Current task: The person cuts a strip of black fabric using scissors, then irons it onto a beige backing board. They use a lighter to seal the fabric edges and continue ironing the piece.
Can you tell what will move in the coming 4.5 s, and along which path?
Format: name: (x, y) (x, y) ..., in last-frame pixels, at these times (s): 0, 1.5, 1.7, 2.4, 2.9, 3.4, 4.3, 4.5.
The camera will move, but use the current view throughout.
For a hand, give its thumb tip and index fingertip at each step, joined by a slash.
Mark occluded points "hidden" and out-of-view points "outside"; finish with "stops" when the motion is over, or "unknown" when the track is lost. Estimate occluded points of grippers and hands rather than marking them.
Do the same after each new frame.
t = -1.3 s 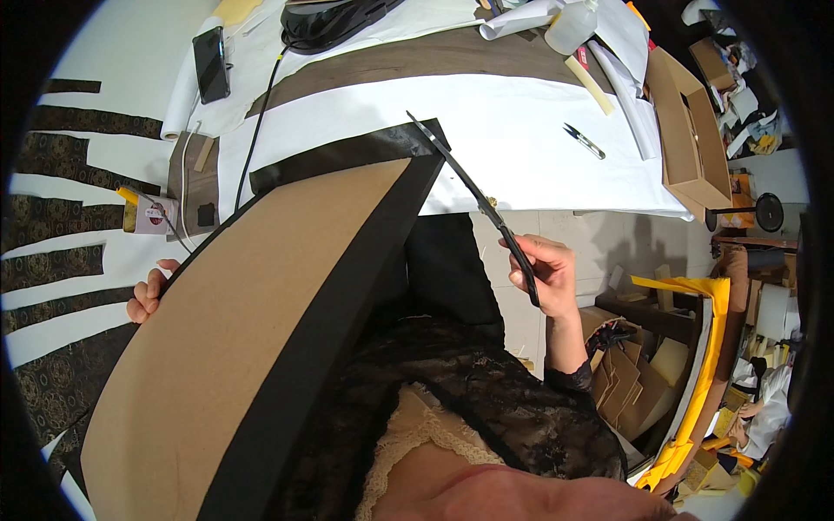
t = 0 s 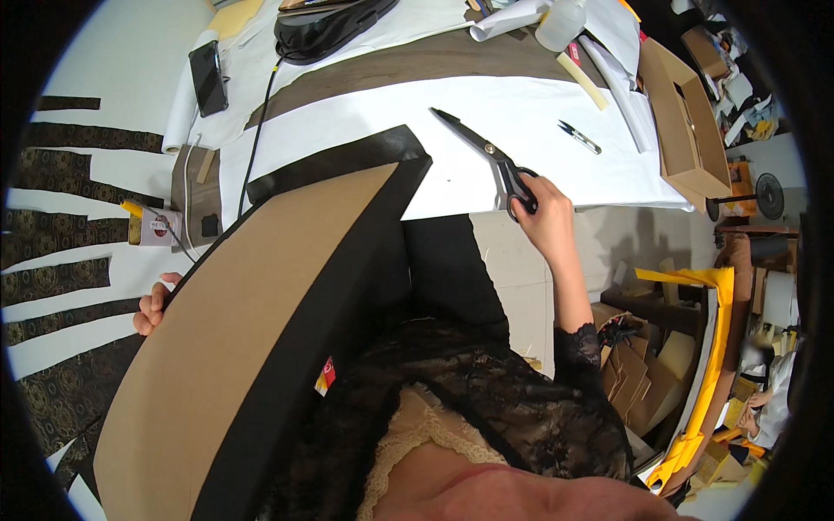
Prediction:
beige board edged with black fabric: (248, 332) (250, 431) (250, 429) (245, 378) (210, 335) (151, 136) (137, 287) (137, 289)
large black tailor's scissors: (493, 152) (500, 152) (500, 152) (500, 152) (500, 152) (500, 152) (494, 186) (470, 229)
left hand: (146, 325)/(148, 332) (181, 419)/(184, 415) (181, 428)/(186, 427) (169, 339)/(172, 342) (165, 200)/(164, 209) (160, 240)/(151, 215) (139, 385)/(120, 359) (140, 388)/(119, 362)
right hand: (519, 201)/(525, 177) (226, 204)/(227, 199) (225, 211)/(221, 213) (461, 193)/(436, 198) (349, 208)/(334, 212) (340, 174)/(336, 142) (510, 257)/(500, 227) (505, 300)/(480, 265)

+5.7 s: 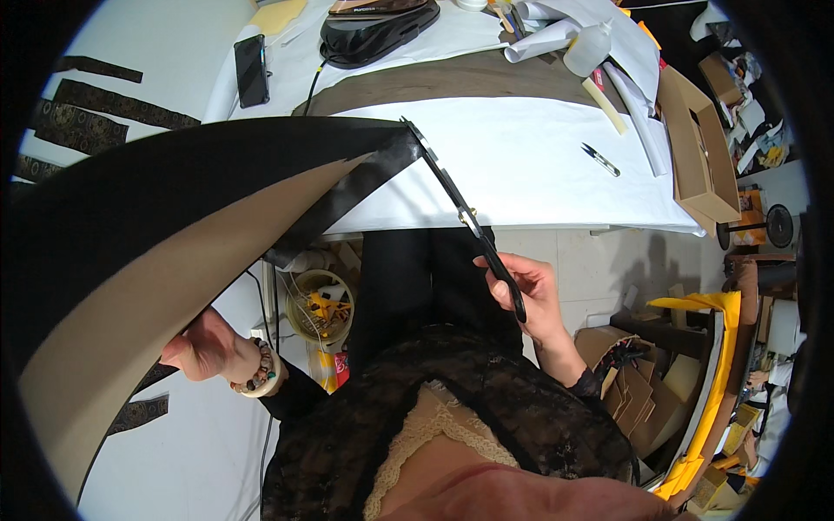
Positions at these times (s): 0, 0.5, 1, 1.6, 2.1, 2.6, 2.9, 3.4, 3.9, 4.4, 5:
beige board edged with black fabric: (169, 247) (172, 248) (178, 258) (192, 266) (186, 284) (186, 283) (187, 283) (157, 269) (145, 300) (105, 337) (112, 266)
large black tailor's scissors: (469, 219) (470, 221) (471, 223) (468, 229) (475, 230) (468, 232) (469, 231) (484, 161) (422, 165) (422, 165) (461, 161)
left hand: (163, 351)/(147, 325) (164, 356)/(143, 329) (150, 365)/(134, 337) (155, 369)/(134, 344) (153, 375)/(135, 346) (153, 378)/(138, 355) (153, 376)/(137, 351) (157, 365)/(146, 347) (157, 394)/(164, 390) (151, 425)/(144, 412) (151, 365)/(136, 348)
right hand: (490, 289)/(483, 260) (488, 291)/(483, 265) (487, 295)/(483, 269) (482, 297)/(480, 271) (494, 305)/(488, 275) (486, 306)/(486, 274) (483, 304)/(486, 272) (530, 183)/(519, 165) (434, 148)/(434, 147) (251, 207)/(255, 205) (514, 175)/(504, 157)

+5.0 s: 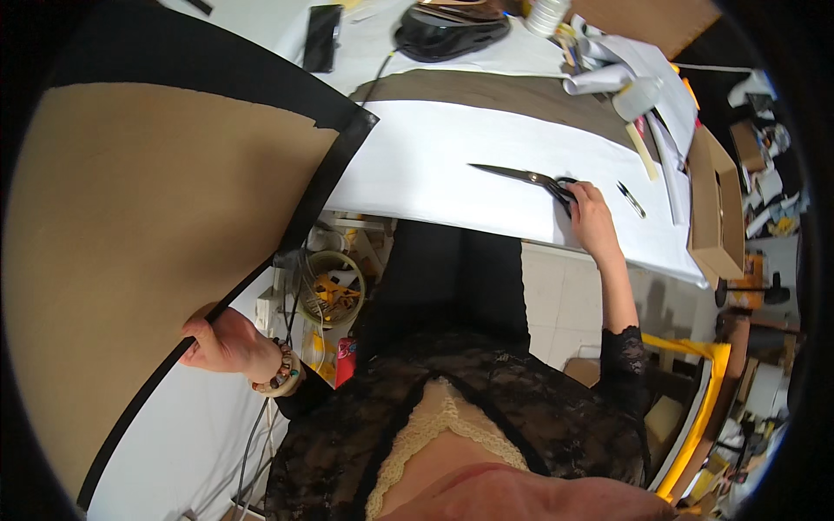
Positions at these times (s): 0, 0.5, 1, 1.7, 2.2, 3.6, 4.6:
beige board edged with black fabric: (156, 208) (204, 136) (200, 143) (208, 155) (214, 163) (210, 164) (203, 177)
large black tailor's scissors: (540, 180) (548, 180) (478, 205) (457, 193) (456, 196) (449, 198) (502, 185)
left hand: (186, 330)/(169, 307) (226, 277)/(212, 260) (204, 302)/(192, 271) unknown
right hand: (575, 202)/(569, 183) (554, 231)/(559, 218) (487, 269)/(475, 251) (470, 258)/(459, 243) (468, 260)/(457, 247) (461, 261)/(448, 248) (519, 231)/(526, 209)

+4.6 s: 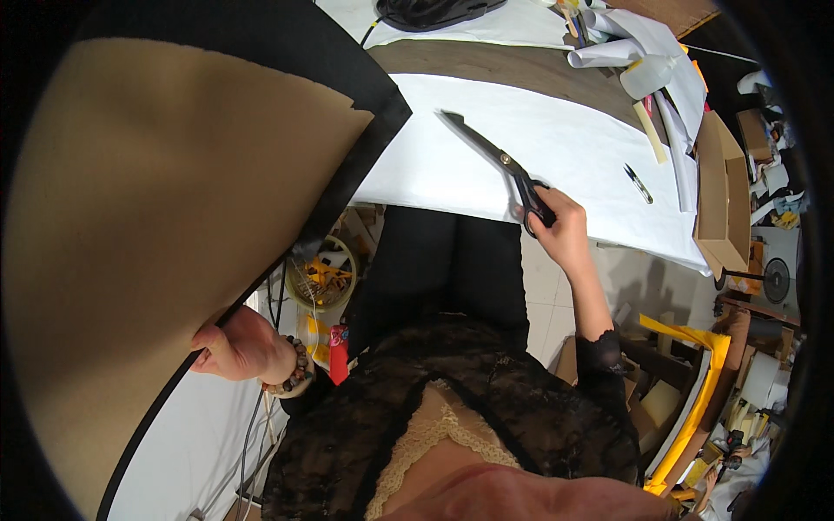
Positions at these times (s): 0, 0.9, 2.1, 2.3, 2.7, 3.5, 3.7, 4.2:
beige board edged with black fabric: (176, 189) (161, 205) (122, 318) (120, 321) (147, 281) (173, 236) (187, 224) (206, 208)
left hand: (189, 334)/(179, 314) (182, 341)/(166, 320) (173, 407)/(159, 393) (172, 402)/(161, 388) (173, 375)/(168, 374) (166, 372)/(151, 360) (162, 374)/(139, 351) (153, 360)/(134, 325)
right hand: (527, 212)/(534, 189) (524, 212)/(531, 182) (283, 158)/(289, 156) (291, 161)/(291, 161) (357, 117)/(355, 132) (531, 153)/(528, 140) (543, 160)/(543, 142) (502, 147)/(509, 113)

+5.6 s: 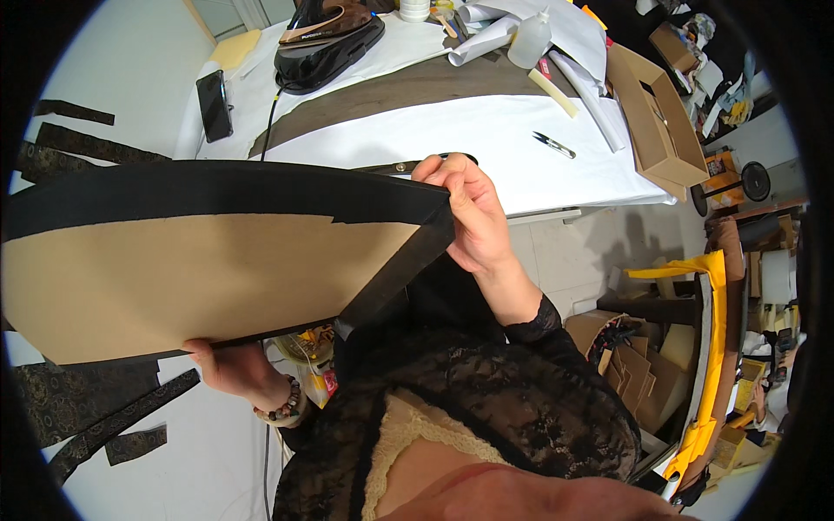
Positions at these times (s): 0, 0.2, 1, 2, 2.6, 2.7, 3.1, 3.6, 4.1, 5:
beige board edged with black fabric: (215, 260) (195, 276) (186, 314) (181, 292) (183, 291) (182, 290) (182, 292) (202, 268) (212, 276) (241, 307)
large black tailor's scissors: (405, 167) (405, 167) (426, 197) (413, 226) (420, 226) (424, 226) (430, 183) (428, 155) stops
small thread snips: (555, 145) (555, 145) (555, 145) (555, 145) (555, 145) (555, 145) (555, 145) (555, 145) (555, 140) (446, 178)
left hand: (189, 349)/(184, 319) (178, 366)/(173, 340) (178, 410)/(159, 394) (181, 404)/(162, 398) (178, 395)/(160, 392) (179, 395)/(159, 390) (180, 395)/(160, 382) (192, 355)/(181, 338) (207, 352)/(202, 321) (213, 385)/(197, 347)
right hand: (456, 177)/(437, 185) (454, 171)/(450, 159) (463, 251)/(454, 230) (446, 285)/(437, 259) (441, 287)/(437, 259) (442, 285)/(438, 257) (450, 226)/(459, 204) (402, 191)/(394, 153) (554, 132)/(552, 118) (458, 194)/(436, 178)

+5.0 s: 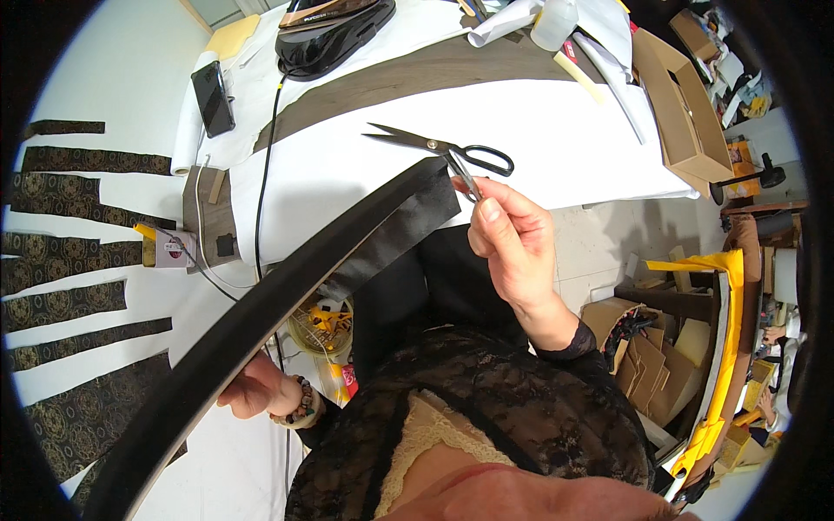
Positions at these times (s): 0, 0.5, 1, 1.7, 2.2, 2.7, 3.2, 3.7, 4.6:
beige board edged with black fabric: (241, 326) (253, 334) (260, 333) (269, 333) (237, 312) (272, 223) (317, 219) (301, 238) (301, 267)
small thread snips: (465, 177) (454, 186) (453, 186) (451, 188) (512, 135) (569, 157) stops
left hand: (217, 410)/(196, 373) (223, 416)/(203, 379) (223, 393)/(210, 370) (220, 392)/(208, 383) (221, 390)/(205, 349) (252, 258)/(272, 222) (286, 226)/(312, 183) (280, 238)/(298, 198) (269, 271)/(279, 229)
right hand: (485, 202)/(459, 181) (472, 208)/(449, 188) (466, 206)/(447, 187) (462, 208)/(448, 189) (512, 147)/(513, 136) (544, 223)/(546, 159) (545, 345)/(567, 304) (531, 344)/(558, 335) (534, 325)/(563, 334)

